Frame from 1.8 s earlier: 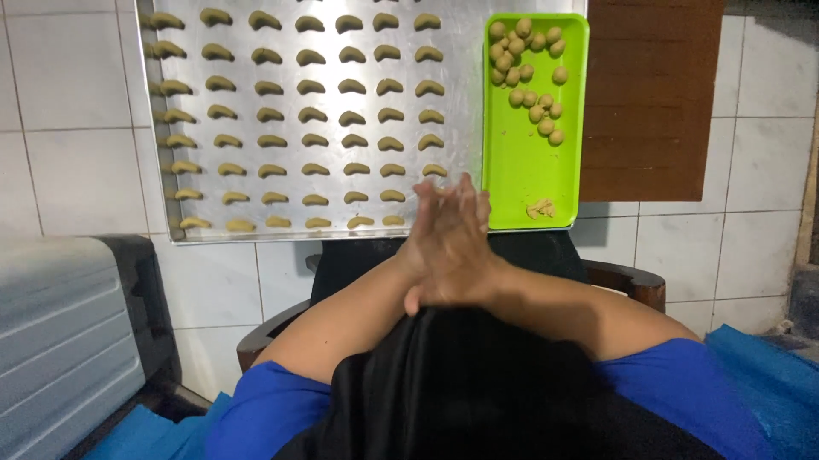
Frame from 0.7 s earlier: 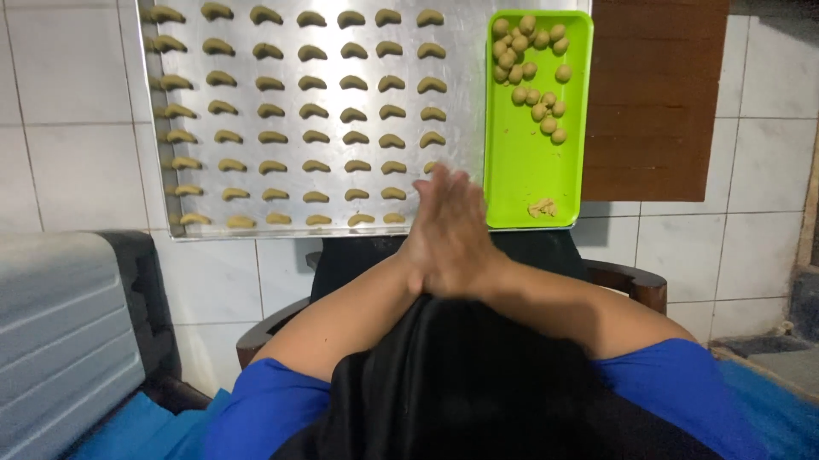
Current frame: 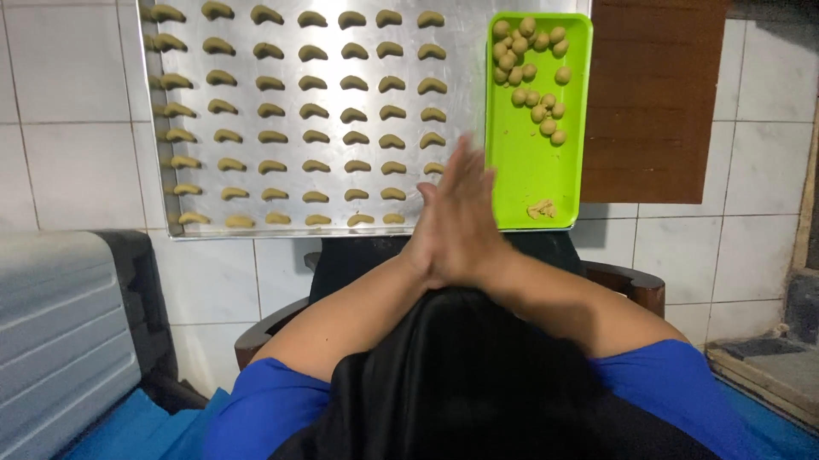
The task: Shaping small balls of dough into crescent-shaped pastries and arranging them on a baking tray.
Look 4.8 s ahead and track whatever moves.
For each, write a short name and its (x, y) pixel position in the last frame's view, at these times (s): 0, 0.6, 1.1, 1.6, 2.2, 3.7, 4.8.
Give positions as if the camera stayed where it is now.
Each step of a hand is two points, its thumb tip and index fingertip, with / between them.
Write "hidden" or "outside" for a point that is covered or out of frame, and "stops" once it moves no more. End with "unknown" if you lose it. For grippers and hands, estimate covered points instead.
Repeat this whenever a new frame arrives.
crescent-shaped dough piece: hidden hidden hidden hidden (436, 243) (445, 217) hidden
left hand: (411, 174)/(488, 178) (394, 174)/(471, 159) (407, 209)/(461, 158) (393, 175)/(481, 158) (391, 189)/(470, 148) (410, 176)/(441, 163) (392, 161)/(475, 162)
right hand: (414, 235)/(464, 149) (415, 260)/(458, 161) (433, 224)/(486, 126) (417, 280)/(452, 172) (410, 266)/(452, 163) (451, 218)/(446, 207) (425, 223)/(439, 154)

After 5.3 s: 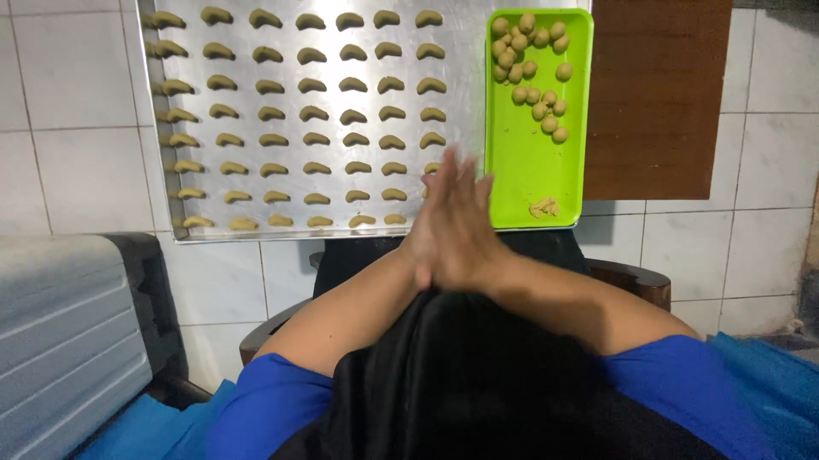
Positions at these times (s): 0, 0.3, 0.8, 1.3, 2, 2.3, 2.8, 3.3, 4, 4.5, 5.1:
crescent-shaped dough piece: hidden hidden hidden hidden hidden hidden hidden hidden (441, 224) (457, 231) (462, 199)
left hand: (410, 234)/(458, 143) (417, 175)/(495, 182) (402, 188)/(495, 185) (410, 228)/(484, 185) (401, 193)/(479, 178) (394, 195)/(482, 169) (396, 207)/(484, 160) (397, 213)/(471, 163) (385, 188)/(446, 165) (445, 188)/(457, 174) (444, 192)/(450, 171)
right hand: (414, 281)/(439, 172) (423, 239)/(464, 150) (419, 290)/(445, 198) (432, 258)/(482, 155) (425, 245)/(478, 154) (429, 229)/(473, 160) (424, 261)/(456, 184) (434, 220)/(486, 133) (440, 254)/(448, 223) (452, 237)/(450, 219) (453, 222)/(446, 214)

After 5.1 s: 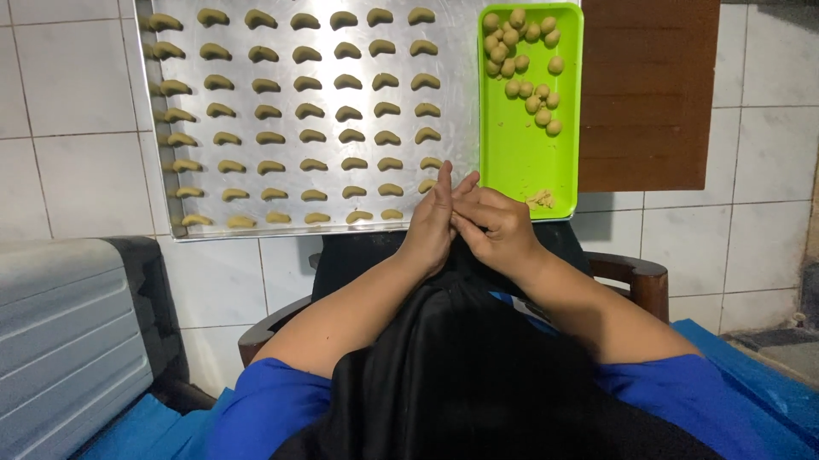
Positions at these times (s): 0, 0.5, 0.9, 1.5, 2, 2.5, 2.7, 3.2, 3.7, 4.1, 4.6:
green plastic tray: (530, 112) (530, 112) (530, 112) (530, 112) (530, 112) (526, 112) (524, 114) (568, 108) (627, 116) (622, 120) (627, 109)
crescent-shaped dough piece: (457, 190) (460, 169) (451, 160) (458, 161) stops
handful of dough balls: (535, 101) (535, 101) (535, 101) (535, 101) (535, 101) (535, 101) (535, 101) (535, 101) (535, 101) (535, 101) (567, 88)
left hand: (439, 183)/(445, 164) (428, 165)/(420, 150) (443, 176)/(437, 159) (447, 168)/(444, 167) (443, 181)/(442, 161) (488, 200)/(475, 183) (485, 206)/(477, 188) (531, 214)/(519, 185) (545, 211)/(541, 182) (555, 209)/(552, 182) (550, 206)/(557, 164)
right hand: (447, 212)/(440, 204) (463, 172)/(463, 163) (459, 165)/(460, 154) (464, 165)/(466, 163) (478, 172)/(483, 157) (560, 176)/(583, 144) (560, 175)/(578, 162) (615, 161)/(628, 161) (675, 163)/(685, 166) (646, 155)/(676, 144) (591, 80)/(606, 27)

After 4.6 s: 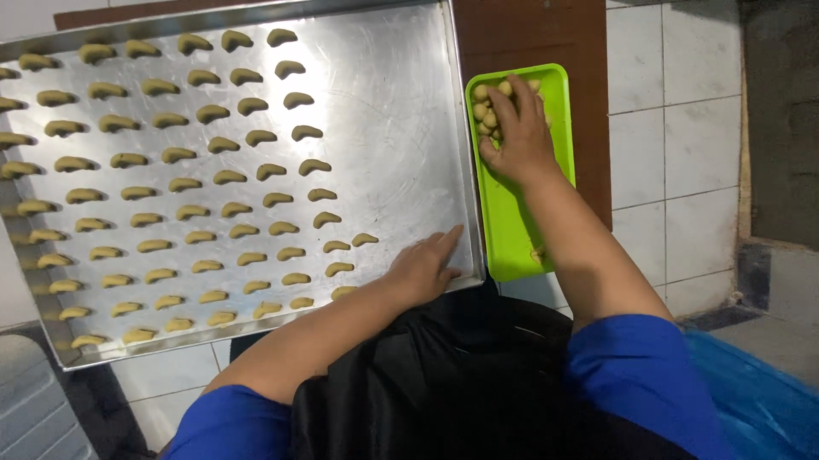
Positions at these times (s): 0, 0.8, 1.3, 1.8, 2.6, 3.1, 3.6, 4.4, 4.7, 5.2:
handful of dough balls: (464, 155) (507, 138) (511, 168) (406, 253) (410, 248) (416, 271) stops
left hand: (459, 273)/(463, 227) (468, 245)/(482, 239) (402, 213)/(400, 189) (360, 223)/(362, 202) (300, 252)/(298, 230) (303, 264)/(300, 242) (307, 262)/(333, 236) (268, 331)/(361, 281) (260, 329)/(340, 266) (289, 366)/(350, 282)
right hand: (486, 140)/(489, 91) (481, 162)/(492, 130) (503, 164)/(501, 153) (404, 272)/(397, 252) (404, 255)/(402, 253) (360, 280)/(367, 276) (346, 299)/(352, 290) (313, 412)/(309, 324) (309, 426)/(306, 329) (323, 378)/(358, 262)

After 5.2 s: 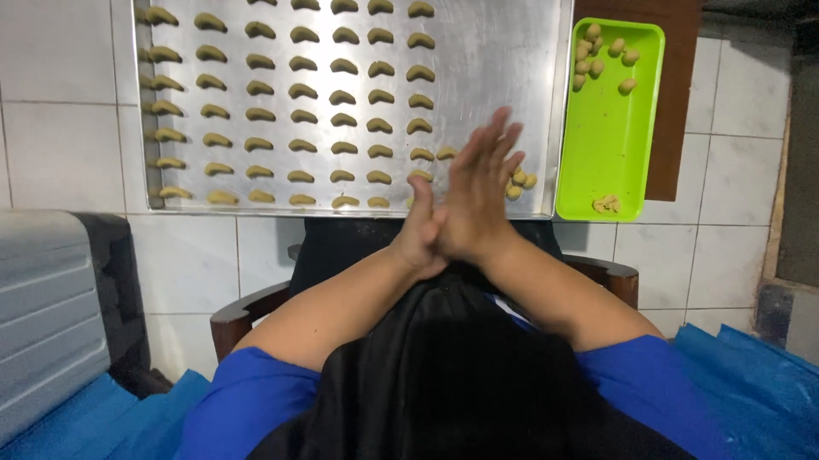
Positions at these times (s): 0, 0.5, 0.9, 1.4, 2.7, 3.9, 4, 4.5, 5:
small dough ball: hidden hidden (441, 232) hidden (446, 225) (449, 217) hidden hidden hidden
left hand: (398, 211)/(459, 158) (390, 181)/(473, 156) (383, 168)/(462, 149) (397, 213)/(467, 177) (382, 164)/(467, 149) (373, 160)/(473, 160) (379, 156)/(482, 162) (390, 230)/(431, 160) (385, 162)/(463, 154)
right hand: (419, 239)/(477, 133) (403, 268)/(431, 177) (410, 260)/(449, 159) (421, 233)/(473, 130) (413, 232)/(454, 149) (447, 219)/(465, 120) (437, 206)/(456, 117) (402, 256)/(426, 158) (404, 255)/(436, 157)

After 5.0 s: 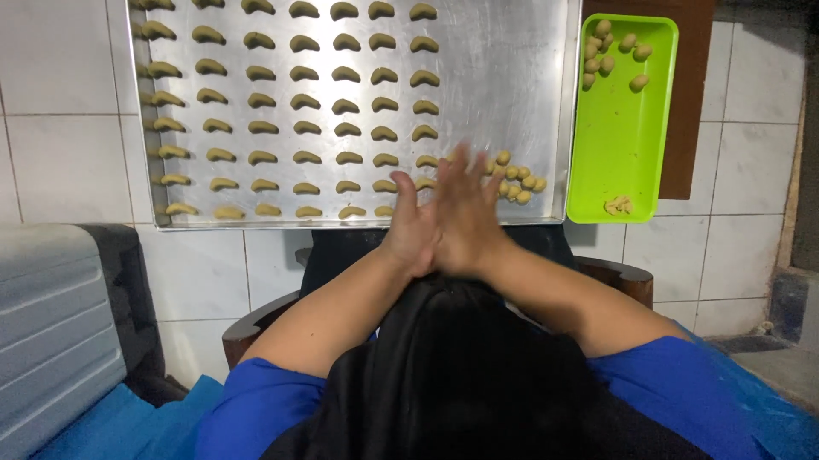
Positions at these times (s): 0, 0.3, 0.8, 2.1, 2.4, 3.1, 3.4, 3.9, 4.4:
left hand: (390, 173)/(470, 162) (375, 178)/(450, 145) (401, 176)/(488, 178) (399, 171)/(474, 159) (403, 175)/(485, 128) (405, 182)/(467, 165) (392, 167)/(478, 149) (406, 170)/(489, 169) (393, 171)/(482, 129)
right hand: (412, 266)/(442, 166) (410, 271)/(435, 180) (427, 199)/(468, 142) (403, 293)/(430, 180) (414, 217)/(477, 141) (425, 222)/(480, 137) (429, 213)/(469, 143) (416, 241)/(461, 146) (407, 264)/(435, 169)

